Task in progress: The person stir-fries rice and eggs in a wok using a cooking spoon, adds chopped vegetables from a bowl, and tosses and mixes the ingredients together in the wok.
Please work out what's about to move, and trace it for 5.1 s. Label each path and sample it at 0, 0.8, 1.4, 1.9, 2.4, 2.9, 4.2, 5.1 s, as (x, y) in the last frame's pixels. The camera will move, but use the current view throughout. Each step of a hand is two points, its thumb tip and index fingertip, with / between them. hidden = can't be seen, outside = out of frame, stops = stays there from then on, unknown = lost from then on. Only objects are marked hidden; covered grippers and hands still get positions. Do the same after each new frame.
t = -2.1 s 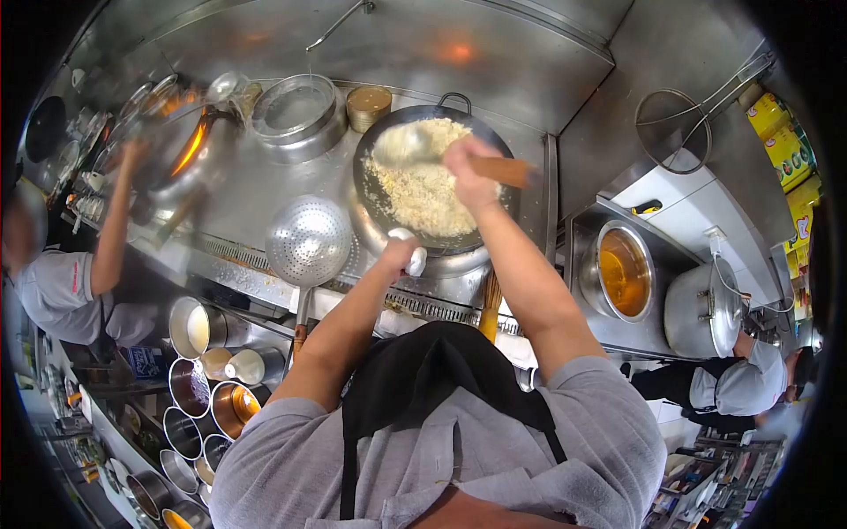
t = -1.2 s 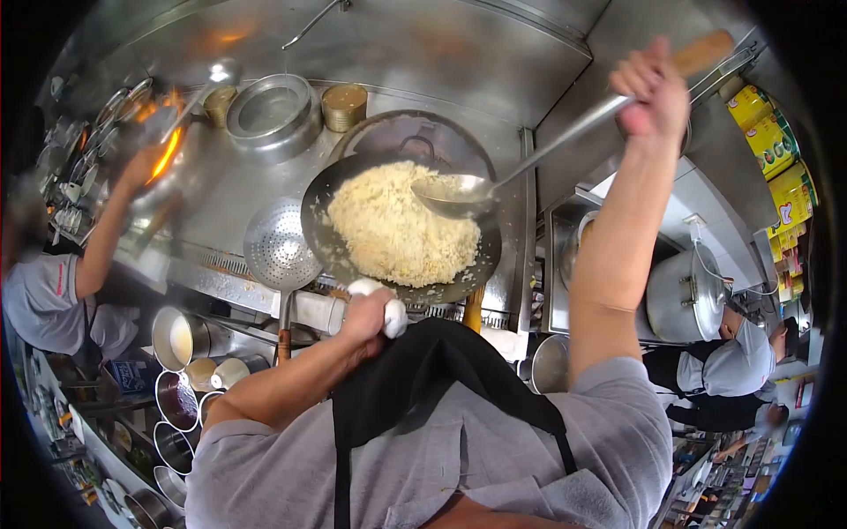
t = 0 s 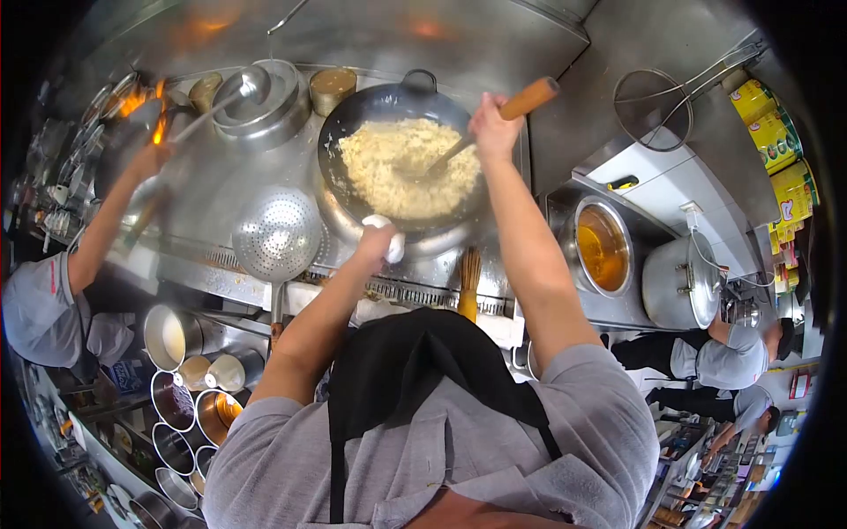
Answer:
long metal ladle with wooden handle: (463, 143) (427, 147) (447, 101) (455, 117) (446, 100) (464, 104) (410, 136) (491, 139)
right hand: (483, 91)/(488, 101) (436, 93)/(435, 111) (451, 21)/(458, 44) (473, 79)/(474, 93) (446, 35)/(456, 51) (488, 64)/(488, 81) (399, 82)/(415, 102) (516, 76)/(516, 91)

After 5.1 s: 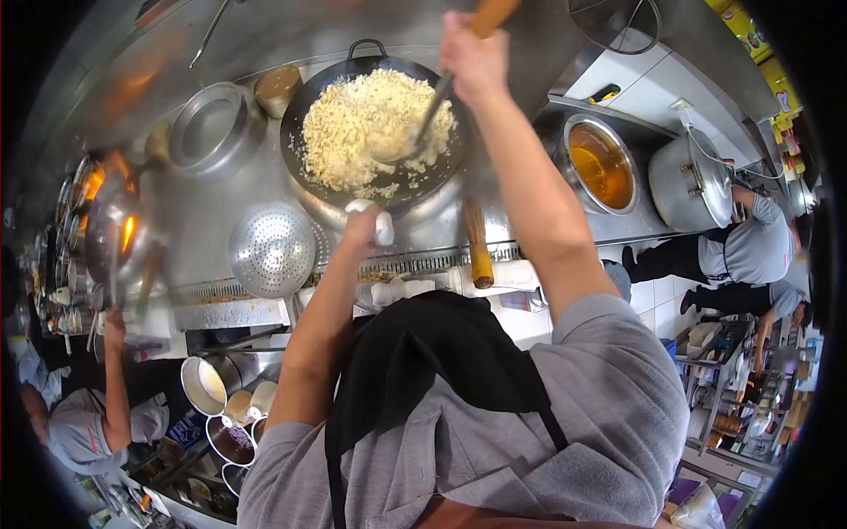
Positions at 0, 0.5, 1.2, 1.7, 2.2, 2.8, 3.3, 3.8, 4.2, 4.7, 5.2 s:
long metal ladle with wooden handle: (442, 90) (450, 112) (460, 77) (420, 95) (422, 72) (439, 64) (434, 49) (384, 62) (408, 52) (347, 64) (373, 101)
right hand: (447, 15)/(453, 31) (459, 55)/(462, 66) (480, 18)/(482, 32) (395, 42)/(407, 56) outside/(422, 19) (436, 1)/(447, 17) (439, 3)/(448, 24) (366, 11)/(379, 26) outside/(410, 13) (352, 26)/(369, 45) (375, 30)/(381, 41)

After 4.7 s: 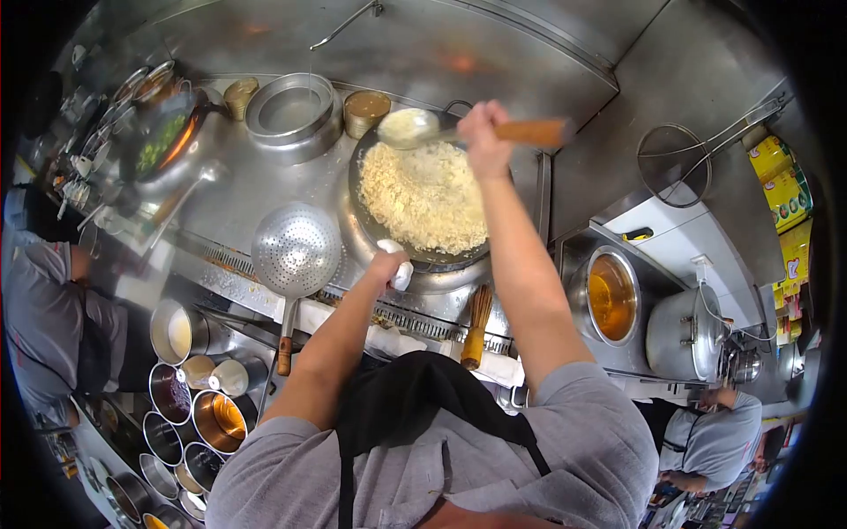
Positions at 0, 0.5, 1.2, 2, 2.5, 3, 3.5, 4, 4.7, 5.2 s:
black wok: (429, 188) (426, 202) (410, 228) (426, 193) (426, 193) (428, 196) (423, 237) (427, 207) (425, 194) (427, 196)
long metal ladle with wooden handle: (457, 132) (465, 175) (512, 186) (499, 238) (496, 251) (457, 279) (493, 336) (486, 336) (453, 232) (478, 238)
white cloth: (398, 266) (400, 273) (390, 297) (337, 319) (386, 290) (412, 274) (381, 305) (391, 280) (406, 271) (405, 271)
left hand: (406, 253)/(405, 256) (406, 272)/(405, 266) (396, 286)/(395, 285) (344, 315)/(346, 305) (380, 262)/(394, 274) (417, 257)/(415, 261) (398, 294)/(400, 292) (399, 270)/(401, 269) (410, 261)/(410, 261) (412, 260)/(411, 261)
right hand: (476, 104)/(480, 126) (495, 120)/(494, 130) (533, 96)/(541, 115) (516, 326)/(516, 289) (510, 313)/(516, 274) (496, 344)/(480, 300) (537, 409)/(528, 365) (515, 408)/(514, 369) (457, 285)/(465, 246) (488, 289)/(490, 250)

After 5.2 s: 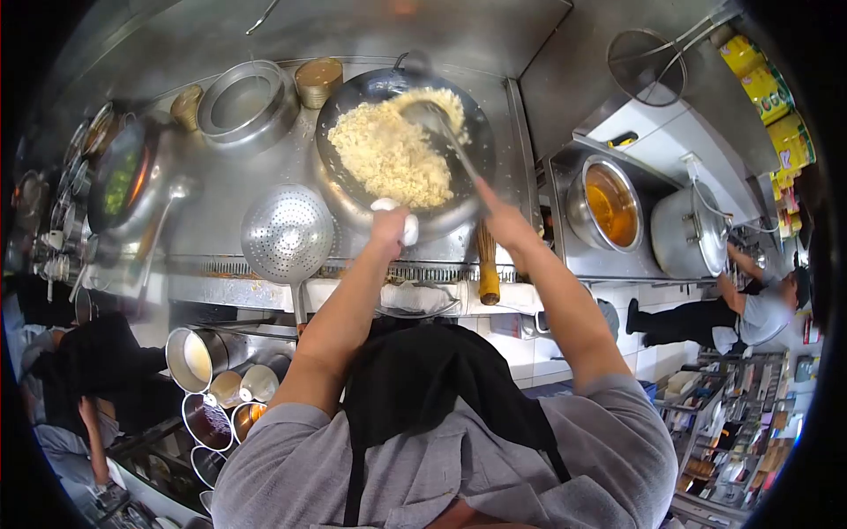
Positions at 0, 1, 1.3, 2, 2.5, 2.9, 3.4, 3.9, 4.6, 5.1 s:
black wok: (404, 143) (409, 153) (403, 170) (405, 140) stops
long metal ladle with wooden handle: (468, 169) (493, 256) (471, 224) (486, 157) (589, 102) (498, 194) (525, 210) (474, 208) (491, 377) (491, 377)
white cloth: (402, 222) (393, 238) (377, 283) (375, 246) (334, 290) (332, 296) stops
left hand: (407, 209)/(407, 210) (402, 216)/(408, 219) (397, 269)/(394, 261) (375, 220)/(382, 229) (345, 304)/(333, 280) (357, 319)/(326, 303) (407, 434)/(391, 428) (407, 501)/(394, 495) outside outside
right hand: (491, 219)/(484, 179) (555, 325)/(538, 282) (518, 291)/(499, 251) (484, 206)/(495, 169) (595, 164)/(583, 121) (495, 233)/(482, 207) (520, 233)/(501, 214) (455, 214)/(443, 187) (428, 483)/(416, 486) (398, 444)/(386, 440)

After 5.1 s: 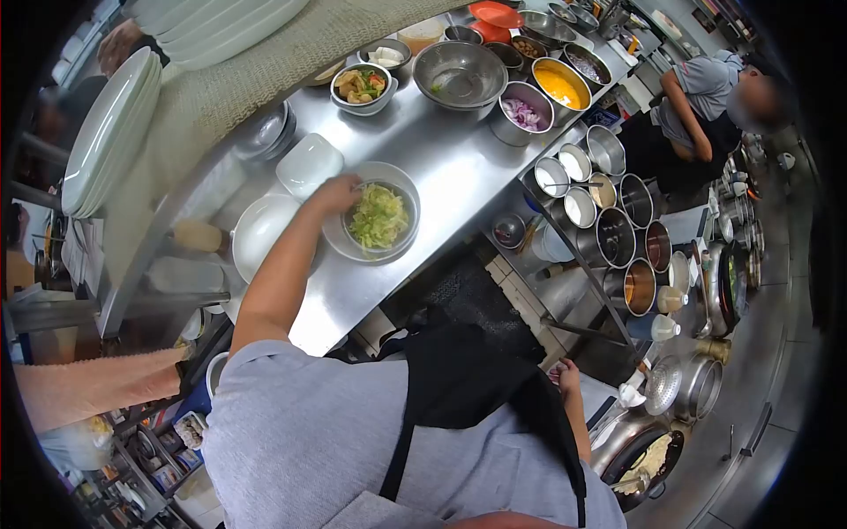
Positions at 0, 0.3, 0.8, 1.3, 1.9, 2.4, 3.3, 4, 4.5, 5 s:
long metal ladle with wooden handle: (627, 484) (627, 484) (633, 509) outside (638, 528) (627, 494) (639, 507) (671, 501) (670, 489) (666, 508)
white cloth: (631, 390) (631, 390) (631, 390) (631, 390) (631, 390) (631, 390) (631, 392) (670, 387) (650, 413) (632, 455)
small steel vegetable bowl: (379, 217) (392, 185) (671, 369) (698, 497) (692, 469) (634, 201) hidden hidden hidden hidden
left hand: (354, 189)/(355, 176) (361, 168)/(361, 155) (653, 356)/(665, 345) (701, 487)/(710, 496) (687, 456)/(707, 454) (614, 218)/(580, 197) (629, 407)/(647, 396) (688, 399)/(678, 403) (672, 423)/(662, 427) (654, 455)/(644, 462)
right hand: (556, 367)/(559, 356) (554, 393)/(558, 381) (607, 503)/(612, 515) (582, 523)/(590, 523) (596, 527)/(604, 519) (576, 496)/(583, 491) (596, 507)/(609, 512) (630, 507)/(636, 511) (625, 496)/(640, 497) (633, 508)/(640, 513)

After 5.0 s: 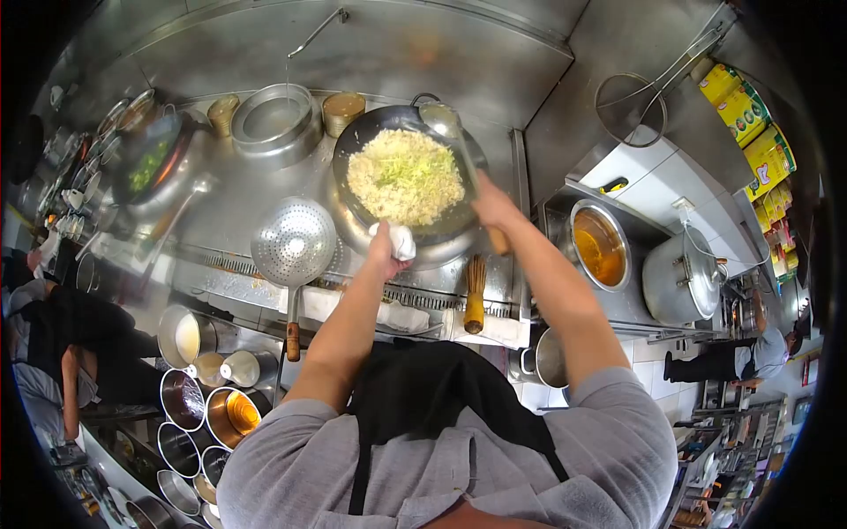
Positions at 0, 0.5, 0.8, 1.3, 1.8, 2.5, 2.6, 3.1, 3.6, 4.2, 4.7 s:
black wok: (409, 175) (411, 175) (410, 193) (408, 176) (415, 168) (417, 163) (414, 165) (407, 182) (406, 186) (420, 156) (420, 156)
long metal ladle with wooden handle: (468, 165) (454, 218) (492, 267) (460, 252) (494, 92) (474, 114) (455, 132) (449, 147) (457, 133) (471, 124) (418, 116)
white cloth: (398, 241) (400, 243) (403, 247) (399, 242) (402, 245) (400, 246) (402, 247) (396, 262) (384, 282) (355, 300) (336, 382)
left hand: (383, 219)/(400, 227) (404, 229)/(404, 231) (406, 239)/(407, 236) (399, 228)/(401, 231) (408, 228)/(407, 229) (411, 230)/(410, 230) (409, 234)/(407, 231) (398, 251)/(399, 250) (388, 268)/(389, 263) (368, 288)/(366, 283) (356, 386)/(343, 372)
right hand: (479, 203)/(481, 171) (522, 267)/(490, 236) (556, 331)/(531, 286) (477, 327)/(469, 294) (517, 6)/(517, 18) (479, 60)/(483, 78) (462, 73)/(467, 87) (468, 73)/(472, 83) (474, 59)/(481, 69) (482, 60)/(487, 73) (390, 75)/(394, 77)

